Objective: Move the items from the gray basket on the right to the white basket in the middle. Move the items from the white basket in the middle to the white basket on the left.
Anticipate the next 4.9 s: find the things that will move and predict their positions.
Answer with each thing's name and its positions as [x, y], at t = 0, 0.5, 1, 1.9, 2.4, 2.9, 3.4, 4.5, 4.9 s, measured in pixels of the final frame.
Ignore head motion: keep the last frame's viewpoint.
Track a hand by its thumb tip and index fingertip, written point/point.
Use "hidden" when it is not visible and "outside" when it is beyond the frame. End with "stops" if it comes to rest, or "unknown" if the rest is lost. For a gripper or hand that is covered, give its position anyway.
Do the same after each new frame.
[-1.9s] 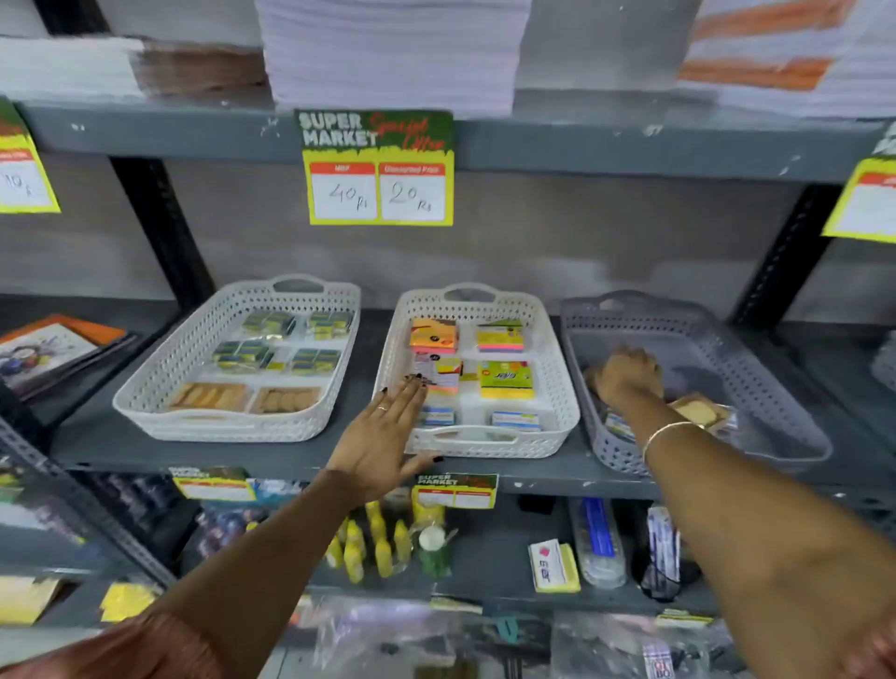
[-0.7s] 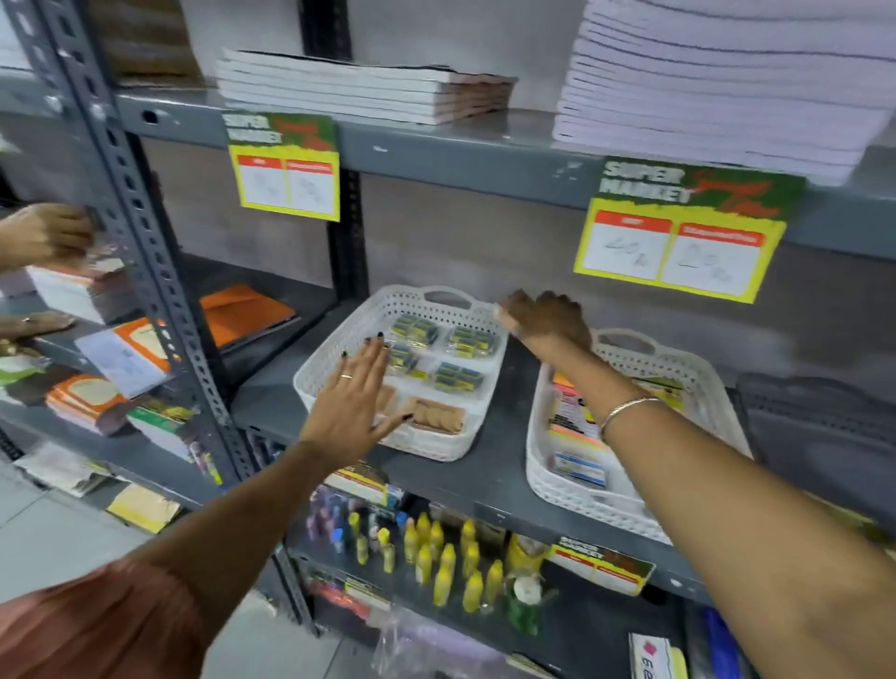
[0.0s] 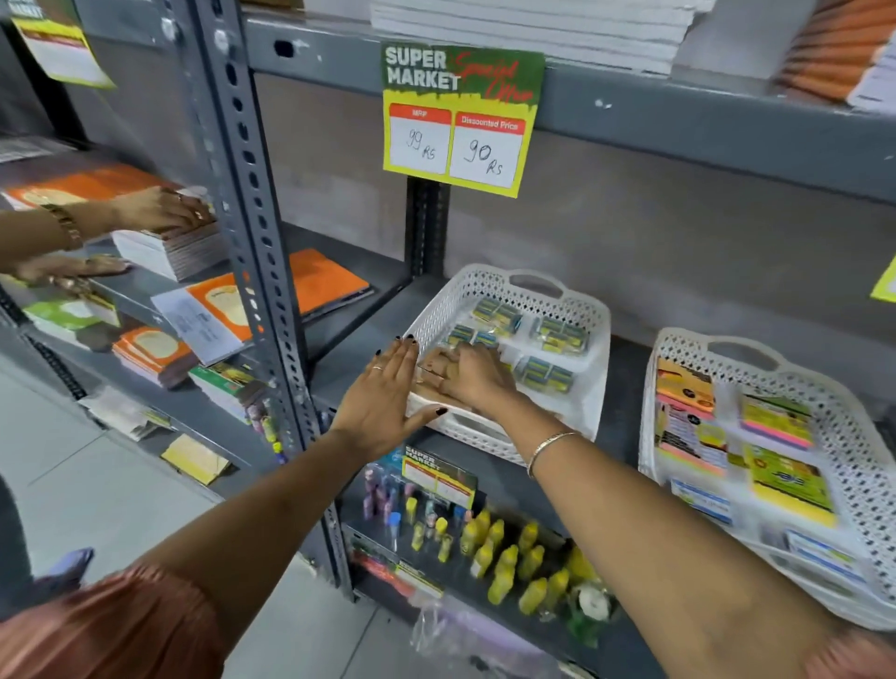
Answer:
tan pack of round wooden pieces: [426, 375] [456, 373] stops
clear box with blue and white label: outside outside outside outside [700, 483] [713, 490] stops
tan pack of round wooden pieces: outside outside outside outside outside outside outside [543, 377] [516, 405]
left hand: [444, 402]/[411, 339] [463, 404]/[426, 350] [786, 579]/[740, 478] [695, 545]/[641, 440] [670, 565]/[614, 459] [659, 558]/[615, 458] [655, 555]/[615, 461] [422, 454]/[379, 399] [420, 452]/[386, 390]
right hand: [429, 376]/[452, 358] [562, 371]/[594, 336] outside outside [711, 498]/[702, 465] [846, 457]/[847, 432] outside [532, 387]/[551, 362] [513, 419]/[524, 389]

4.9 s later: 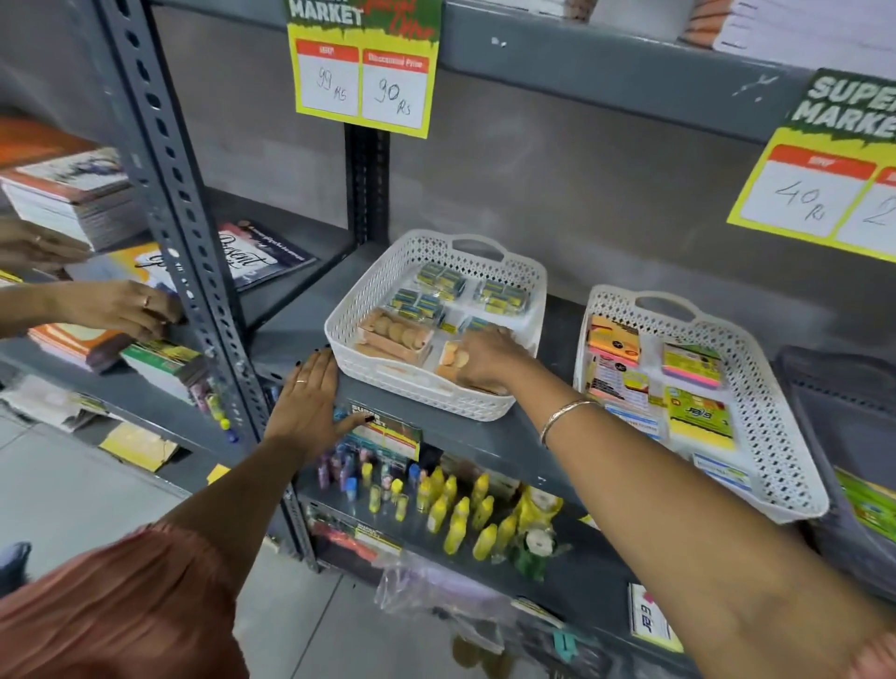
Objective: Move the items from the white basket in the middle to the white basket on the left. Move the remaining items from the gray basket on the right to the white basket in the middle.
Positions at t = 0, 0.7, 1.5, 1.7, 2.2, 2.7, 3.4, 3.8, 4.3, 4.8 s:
tan pack of round wooden pieces: [456, 360] [475, 365] stops
green sticky note pack: [868, 504] [868, 504] [868, 504] [860, 500] [845, 489] [777, 353] [685, 410] [699, 412] stops
left hand: [367, 411]/[330, 353] [375, 416]/[333, 364] [607, 484]/[555, 415] [607, 484]/[552, 421] [603, 481]/[548, 426] [609, 484]/[555, 416] [603, 482]/[551, 417] stops
right hand: [455, 374]/[467, 346] [495, 352]/[517, 312] [875, 512]/[882, 479] [865, 525]/[866, 488] [830, 502]/[842, 470] [740, 380]/[772, 356] [686, 431]/[696, 382] [853, 431]/[871, 413] outside outside

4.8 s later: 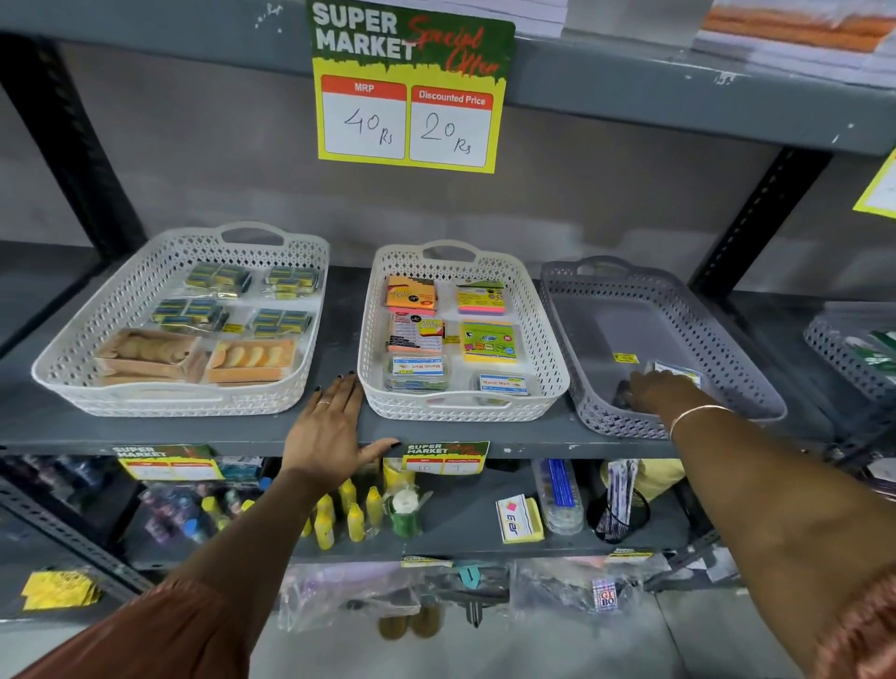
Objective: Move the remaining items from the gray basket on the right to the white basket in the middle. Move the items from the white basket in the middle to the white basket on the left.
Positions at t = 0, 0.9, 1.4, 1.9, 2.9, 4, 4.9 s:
clear pack of small green boxes: [626, 396] [463, 256] [267, 285] [283, 319] stops
clear box with blue and white label: [678, 374] hidden hidden hidden hidden [492, 342] [494, 370]
left hand: [399, 433]/[355, 390] [386, 433]/[357, 368] [378, 438]/[355, 387] [376, 431]/[354, 397] [378, 432]/[348, 397] [380, 432]/[349, 394] [426, 383]/[430, 341]
right hand: [632, 384]/[638, 370] [436, 269]/[465, 252] [259, 299]/[276, 273] [261, 327]/[279, 307] [622, 341]/[627, 323] [491, 357]/[477, 343] [498, 383]/[484, 359]

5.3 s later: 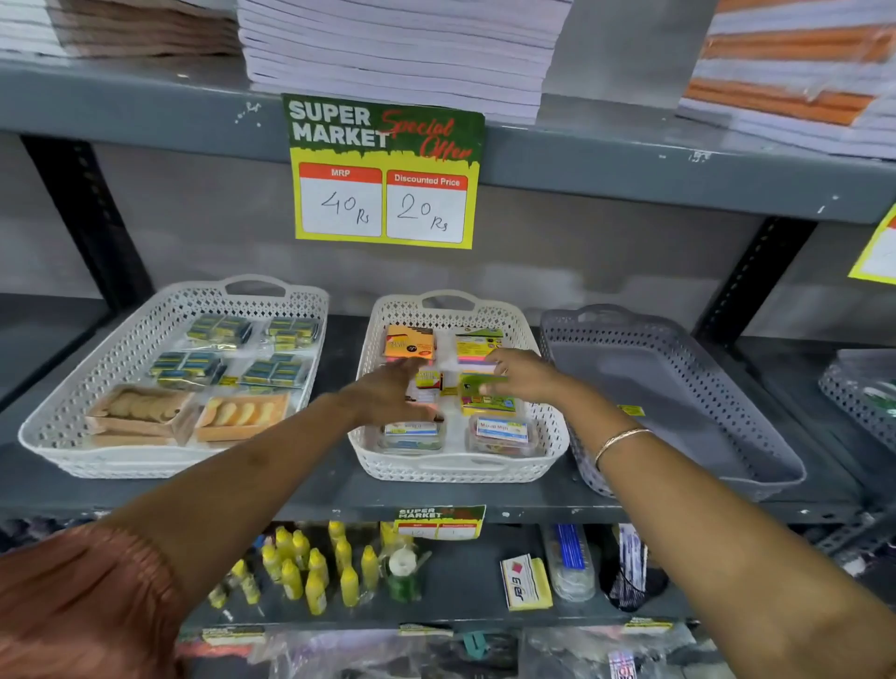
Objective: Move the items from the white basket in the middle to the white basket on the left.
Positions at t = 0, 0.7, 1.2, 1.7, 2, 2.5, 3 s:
tan pack of round wooden pieces: [140, 406] [140, 406] [140, 406] [165, 412] [161, 412] [145, 409] [145, 409]
tan pack of round wooden pieces: [242, 416] [242, 416] [242, 416] [236, 417] [262, 418] stops
clear pack of small green boxes: [273, 372] [273, 372] [273, 372] [273, 372] [273, 372] [267, 375] [253, 372]
left hand: [436, 410]/[427, 355] [402, 409]/[421, 359] [189, 407]/[205, 341] [142, 438]/[170, 414] [176, 416]/[181, 365] [192, 384]/[194, 351] [187, 351]/[172, 307]
right hand: [480, 392]/[485, 357] [485, 418]/[466, 362] [283, 377]/[286, 325] [223, 437]/[223, 386] [217, 399]/[246, 368] [278, 393]/[278, 353] [261, 388]/[252, 329]

